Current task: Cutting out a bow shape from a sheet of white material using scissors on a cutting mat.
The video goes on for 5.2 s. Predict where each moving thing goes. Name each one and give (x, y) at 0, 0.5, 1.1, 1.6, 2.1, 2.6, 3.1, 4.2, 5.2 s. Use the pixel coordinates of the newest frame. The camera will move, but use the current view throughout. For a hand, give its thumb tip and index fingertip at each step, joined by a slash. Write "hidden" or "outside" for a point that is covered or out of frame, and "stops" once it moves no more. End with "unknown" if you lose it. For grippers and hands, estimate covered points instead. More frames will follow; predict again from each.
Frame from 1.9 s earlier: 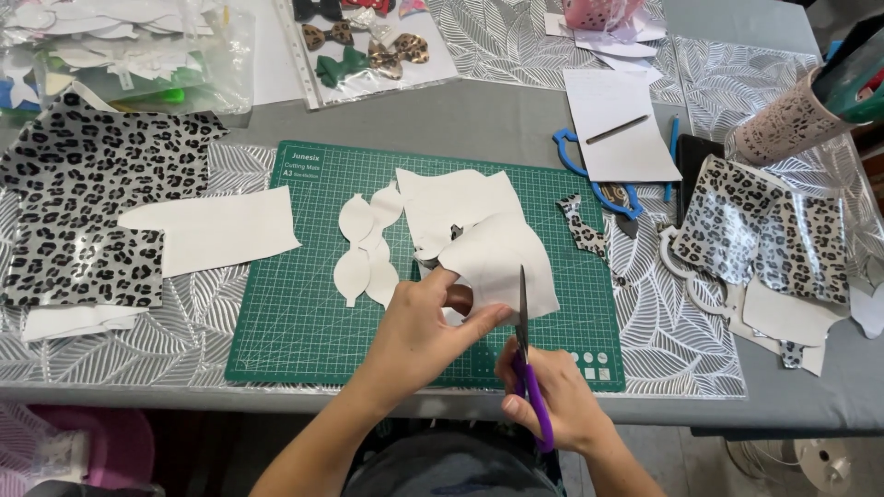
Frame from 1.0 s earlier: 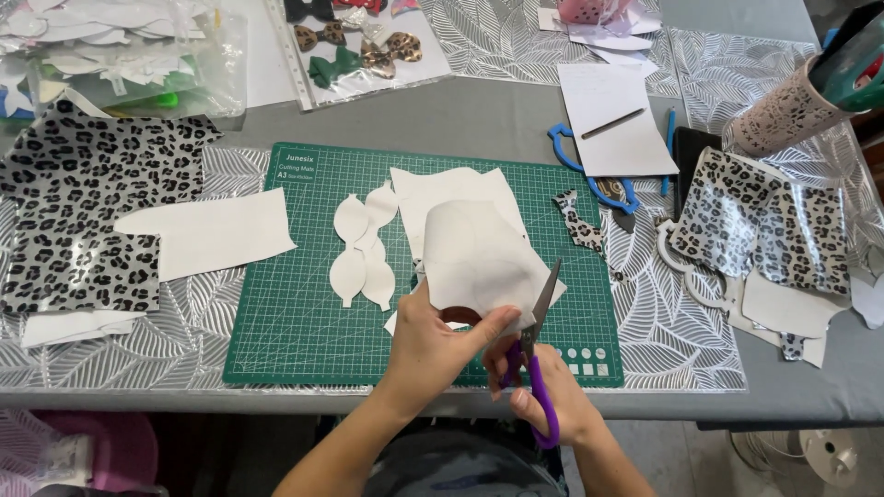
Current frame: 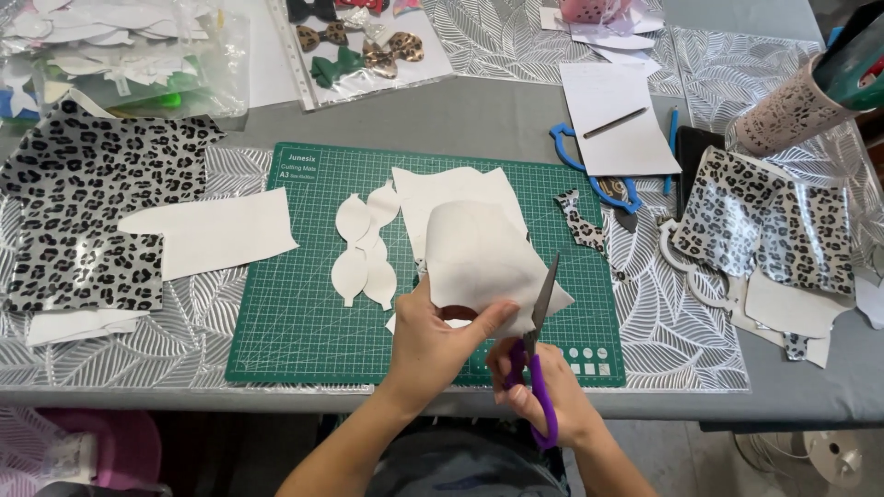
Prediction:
purple-handled scissors: (530, 345) (531, 345) (529, 346) (528, 347) (528, 348) (525, 351) (521, 353) (517, 356) (523, 362)
white sheet with bow outline: (486, 266) (481, 263) (485, 264) (483, 262) (487, 266) (487, 268) (489, 275) (498, 292) (492, 294)
left hand: (510, 310)/(477, 279) (508, 313)/(474, 279) (509, 312)/(477, 268) (501, 299)/(466, 227) (508, 307)/(477, 253) (494, 305)/(478, 247) (493, 321)/(475, 245) (495, 341)/(492, 264) (492, 310)/(481, 264)
right hand: (510, 385)/(505, 379) (512, 387)/(512, 390) (514, 392)/(514, 387) (509, 396)/(517, 399) (516, 397)/(521, 392) (510, 404)/(528, 401) (510, 406)/(526, 397) (513, 414)/(525, 403) (495, 397)/(500, 403)

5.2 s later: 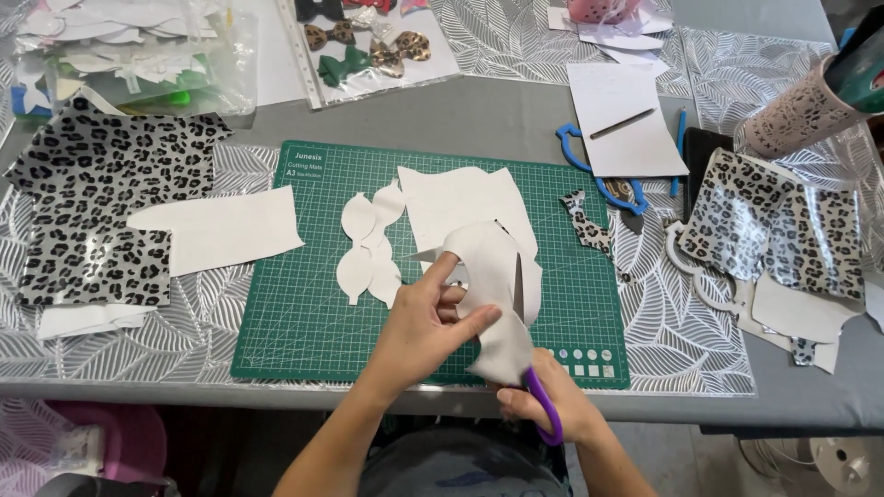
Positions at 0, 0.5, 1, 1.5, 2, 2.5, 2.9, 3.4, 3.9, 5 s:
purple-handled scissors: (528, 362) (530, 368) (523, 355) (536, 375) (533, 358) (532, 357) (528, 357) (528, 349) (528, 334) (530, 344)
white sheet with bow outline: (497, 293) (498, 297) (499, 289) (507, 305) (516, 306) (514, 310) (512, 311) (508, 313) (499, 320) (492, 320)
left hand: (497, 309)/(486, 263) (498, 315)/(483, 253) (501, 293)/(488, 254) (510, 294)/(472, 239) (521, 311)/(509, 344) (515, 308)/(506, 321) (514, 295)/(514, 306) (512, 303)/(498, 320) (513, 308)/(487, 334) (515, 307)/(456, 335)
right hand: (499, 396)/(504, 402) (500, 400)/(504, 406) (493, 392)/(508, 404) (499, 387)/(492, 375) (497, 385)/(499, 376) (500, 387)/(505, 380) (497, 387)/(504, 389) (498, 386)/(501, 382) (497, 393)/(508, 397) (503, 384)/(501, 377)

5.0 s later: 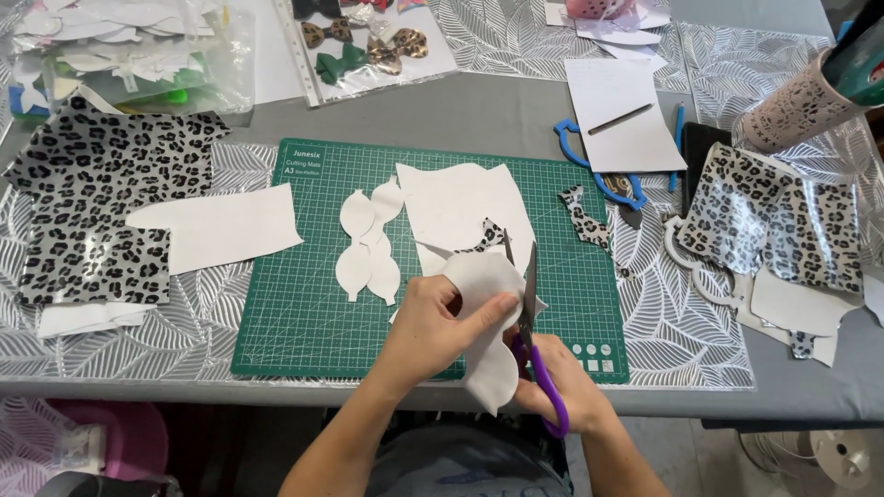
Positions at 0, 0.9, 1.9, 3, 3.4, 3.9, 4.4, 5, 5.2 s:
white sheet with bow outline: (490, 315) (486, 290) (485, 289) (501, 303) (504, 304) (490, 284) (484, 274) (484, 281) (486, 282)
left hand: (513, 302)/(454, 330) (509, 299)/(480, 323) (504, 297)/(500, 299) (512, 288)/(506, 300) (516, 291)/(512, 303) (510, 280)/(508, 276) (505, 289)/(513, 212) (513, 298)/(527, 222) (516, 301)/(529, 222)
right hand: (501, 378)/(500, 372) (501, 380)/(517, 377) (501, 381)/(527, 378) (498, 373)/(519, 380) (494, 371)/(505, 390) (509, 367)/(523, 369) (524, 379)/(542, 375) stops

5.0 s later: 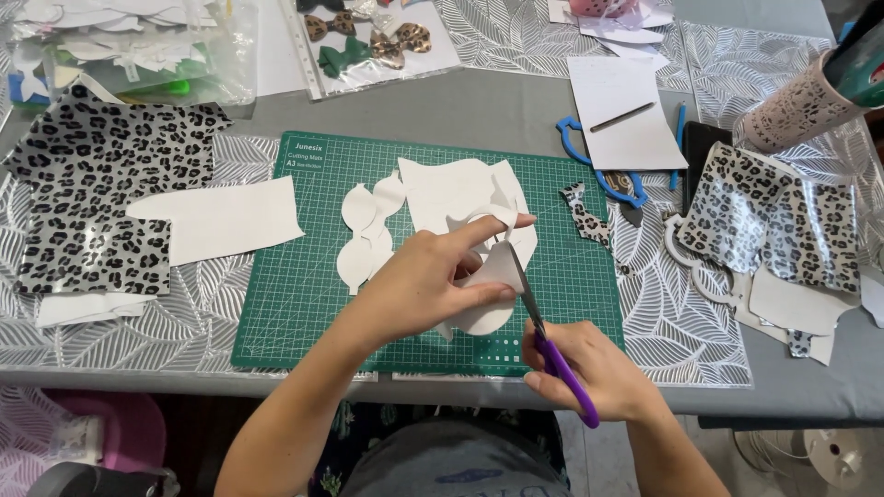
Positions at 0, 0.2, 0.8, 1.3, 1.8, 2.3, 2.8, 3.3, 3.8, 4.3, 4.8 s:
purple-handled scissors: (540, 333) (541, 333) (544, 331) (540, 312) (532, 325) (528, 335) stops
white sheet with bow outline: (488, 279) (489, 279) (488, 283) (507, 247) (492, 243) (499, 249) (500, 250) (499, 252) (475, 250) stops
left hand: (516, 296)/(532, 220) (519, 299)/(534, 220) (515, 299)/(532, 228) (525, 299)/(522, 264) (512, 272)/(485, 258) (511, 297)/(486, 264) (512, 301)/(489, 271) (511, 289)/(502, 259) (517, 295)/(503, 273) (514, 296)/(505, 286) (510, 296)/(500, 281)
right hand: (519, 376)/(538, 370) (521, 375)/(541, 371) (524, 368)/(545, 375) (507, 336)/(515, 354) (508, 367)/(526, 370) (504, 377)/(518, 371) (506, 377)/(531, 376) (504, 376)/(530, 378) (498, 376)/(514, 378) (495, 379)/(505, 372) (498, 378)/(515, 387)

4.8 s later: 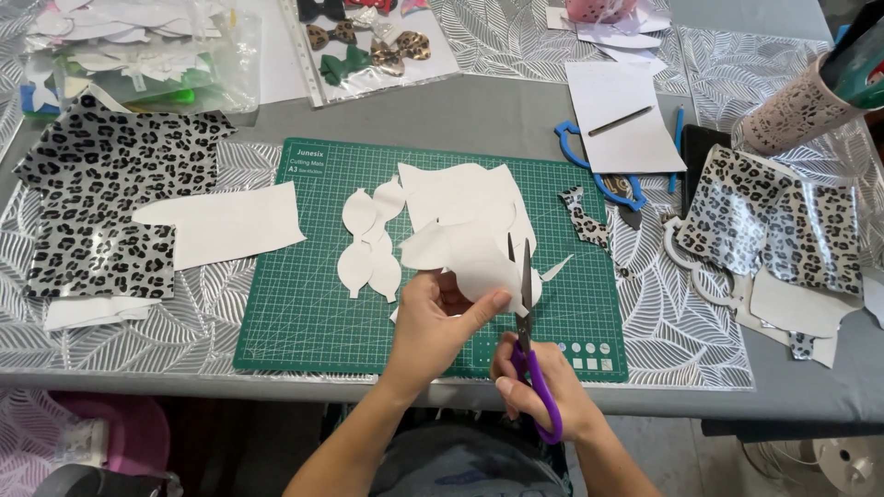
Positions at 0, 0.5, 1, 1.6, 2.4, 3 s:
white sheet with bow outline: (470, 255) (466, 255) (471, 251) (475, 249) (486, 256) (499, 265)
left hand: (507, 297)/(498, 282) (510, 299)/(501, 268) (498, 290)/(472, 250) (503, 295)/(474, 257) (508, 299)/(489, 234) (504, 304)/(493, 221)

